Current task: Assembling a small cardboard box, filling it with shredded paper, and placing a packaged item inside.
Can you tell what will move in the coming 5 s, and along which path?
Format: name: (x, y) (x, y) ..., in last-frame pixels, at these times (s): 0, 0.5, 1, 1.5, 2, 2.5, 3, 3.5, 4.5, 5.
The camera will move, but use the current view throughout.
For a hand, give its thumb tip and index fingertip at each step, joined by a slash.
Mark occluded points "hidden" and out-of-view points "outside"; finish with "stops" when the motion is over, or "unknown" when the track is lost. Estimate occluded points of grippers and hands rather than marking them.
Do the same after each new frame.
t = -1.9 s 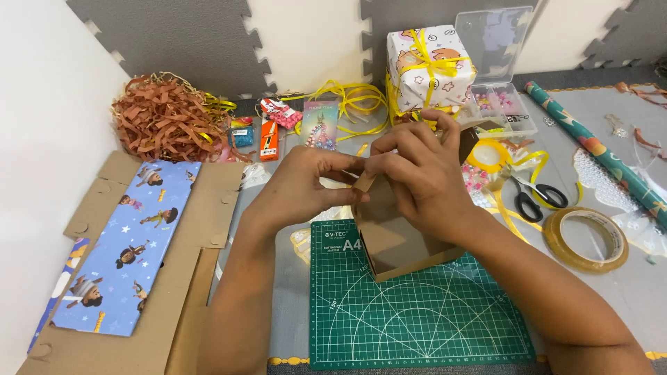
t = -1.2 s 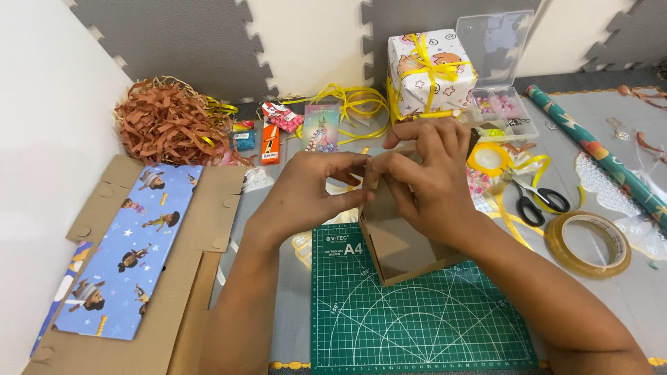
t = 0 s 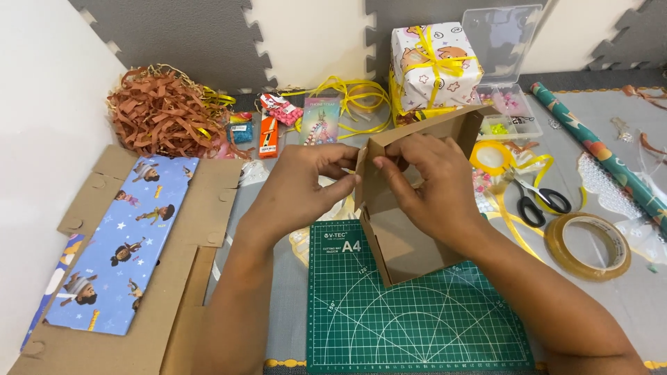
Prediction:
small brown cardboard box: (415, 198) (414, 197) (412, 197) (410, 197) (411, 197) (411, 197) (409, 197) (411, 195) (418, 195) (383, 196)
left hand: (358, 178)/(372, 159) (367, 170)/(366, 158) (355, 163)/(356, 156) (360, 171)/(358, 163) (360, 175)/(359, 168) (361, 173)/(355, 168) (360, 172)/(356, 168) (370, 179)/(354, 171) (374, 170)/(376, 146) (329, 153)/(348, 133)
right hand: (380, 159)/(386, 165) (377, 158)/(373, 157) (371, 165)/(369, 160) (373, 168)/(372, 164) (368, 173)/(368, 169) (370, 170)/(369, 169) (366, 171)/(368, 166) (366, 176)/(367, 162) (367, 187)/(366, 170) (398, 147)/(402, 134)

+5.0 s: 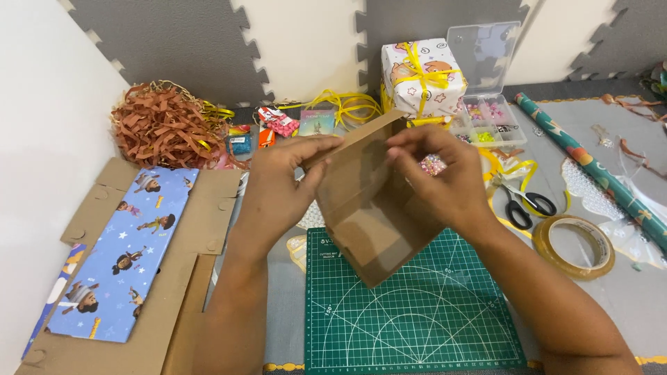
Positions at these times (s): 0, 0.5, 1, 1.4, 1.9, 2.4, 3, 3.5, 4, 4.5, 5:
small brown cardboard box: (375, 200) (362, 213) (355, 236) (354, 235) (369, 233) (346, 234) (345, 217) (339, 191) (345, 183) stops
left hand: (324, 160)/(341, 141) (322, 172)/(333, 138) (383, 170)/(394, 168) (352, 177)/(377, 196) (351, 216)/(344, 224) (383, 195)/(385, 211) (380, 189)/(377, 184) (376, 186)/(369, 173) (374, 182)/(370, 182) (384, 184)/(378, 185) (383, 178)/(376, 178)
right hand: (388, 154)/(391, 142) (383, 177)/(398, 160) (385, 191)/(403, 170) (394, 185)/(390, 183) (396, 182)/(403, 188) (385, 191)/(399, 198) (403, 179)/(395, 164) (397, 175)/(390, 170) (399, 174)/(394, 177) (389, 179)/(391, 179) (392, 175)/(392, 174)

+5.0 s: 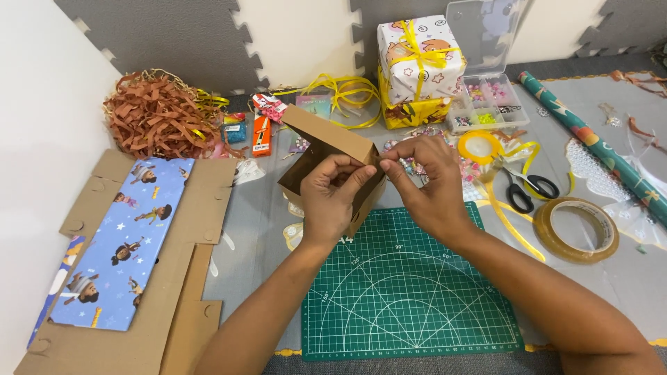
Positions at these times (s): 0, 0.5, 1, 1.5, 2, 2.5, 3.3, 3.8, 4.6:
small brown cardboard box: (331, 170) (332, 170) (335, 169) (349, 153) (342, 161) (347, 166) (348, 196) (359, 221) (363, 219)
left hand: (376, 163)/(369, 163) (378, 167)/(372, 166) (380, 164)/(372, 158) (374, 167)/(383, 157) (380, 177)/(380, 166) (380, 171)/(373, 181) (290, 149)/(305, 133) (356, 156)/(373, 152) (359, 155)/(364, 159)
right hand: (384, 160)/(384, 159) (389, 160)/(392, 162) (385, 165)/(386, 165) (376, 172)/(389, 140) (372, 172)/(374, 142) (373, 193)/(372, 143) (391, 161)/(400, 114) (393, 164)/(397, 145) (383, 174)/(396, 154)

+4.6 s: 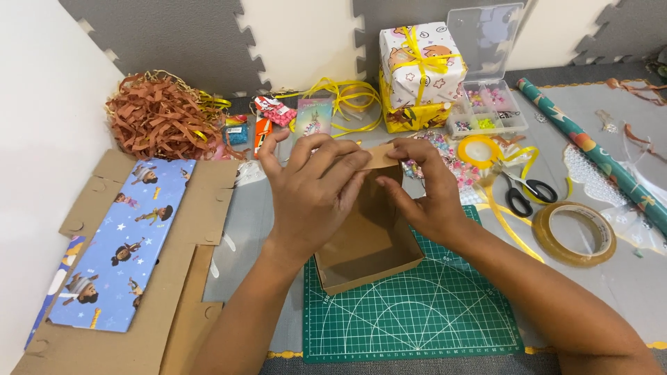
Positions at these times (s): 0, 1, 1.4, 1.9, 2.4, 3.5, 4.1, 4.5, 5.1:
small brown cardboard box: (365, 221) (360, 221) (363, 221) (362, 218) (355, 213) (360, 211) (350, 201) (351, 204) (347, 194)
left hand: (362, 157)/(367, 162) (354, 179)/(352, 164) (356, 171)/(365, 151) (324, 202)/(318, 129) (301, 204)/(311, 162) (342, 187)/(360, 153) (307, 144)/(329, 134) (307, 144)/(329, 136) (320, 158)/(278, 111)
right hand: (385, 177)/(397, 157) (399, 162)/(399, 132) (394, 159)/(390, 142) (402, 151)/(399, 132) (399, 189)/(386, 150) (390, 169)/(381, 133) (398, 181)/(393, 158) (402, 187)/(382, 153) (391, 176)/(388, 162)

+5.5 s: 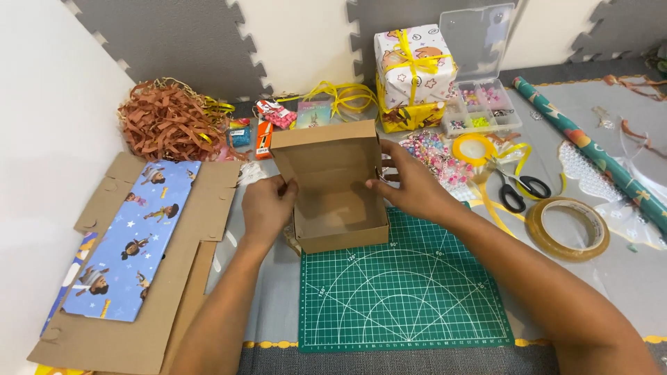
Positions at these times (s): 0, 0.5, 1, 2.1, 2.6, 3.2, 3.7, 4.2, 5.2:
small brown cardboard box: (333, 187) (336, 184) (339, 187) (340, 200) (341, 195) (365, 203) (357, 203) (350, 211) (205, 152)
left hand: (292, 182)/(289, 202) (292, 189)/(290, 205) (288, 191)/(288, 201) (290, 202)/(285, 216) (295, 202)/(290, 216) (319, 211)/(312, 213) (312, 201)/(304, 202) (303, 202)/(302, 174) (163, 171)/(168, 179)
right hand: (367, 185)/(377, 144) (367, 179)/(387, 192) (368, 180)/(381, 202) (409, 211)/(387, 209) (403, 189)/(386, 171) (391, 186)/(400, 186) (387, 183)/(389, 182) (383, 187)/(393, 185) (386, 165)/(365, 183)

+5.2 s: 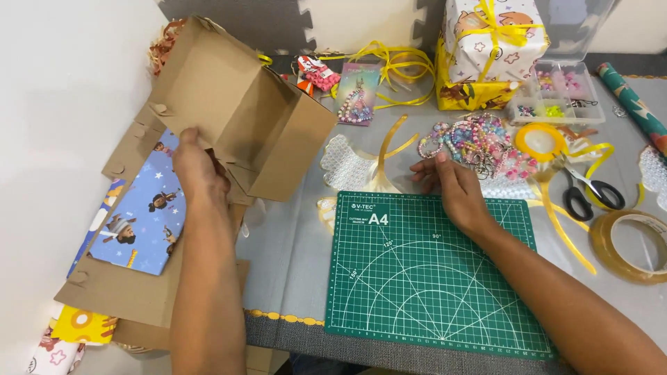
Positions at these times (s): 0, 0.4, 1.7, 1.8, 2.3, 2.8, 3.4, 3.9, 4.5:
small brown cardboard box: (238, 112) (283, 121) (324, 173) (301, 166) (295, 194) (288, 202) (293, 199) (290, 196) (300, 184)
bunch of reddish-brown shredded paper: (165, 47) (165, 47) (165, 47) (165, 47) (165, 47) (165, 47) (165, 47) (172, 75) outside
left hand: (193, 129)/(197, 137) (235, 127)/(240, 121) (288, 154)/(292, 154) (261, 153)/(265, 154) (263, 162)/(271, 166) (254, 169)/(266, 172) (256, 165)/(254, 170) (258, 161)/(248, 172) (252, 161)/(263, 154)
right hand: (442, 153)/(411, 169) (441, 154)/(413, 171) (386, 225)/(393, 214) (386, 223)/(392, 212) (368, 137)/(370, 153) (242, 151)/(246, 150) (203, 60)/(187, 32) (202, 70)/(157, 28) outside

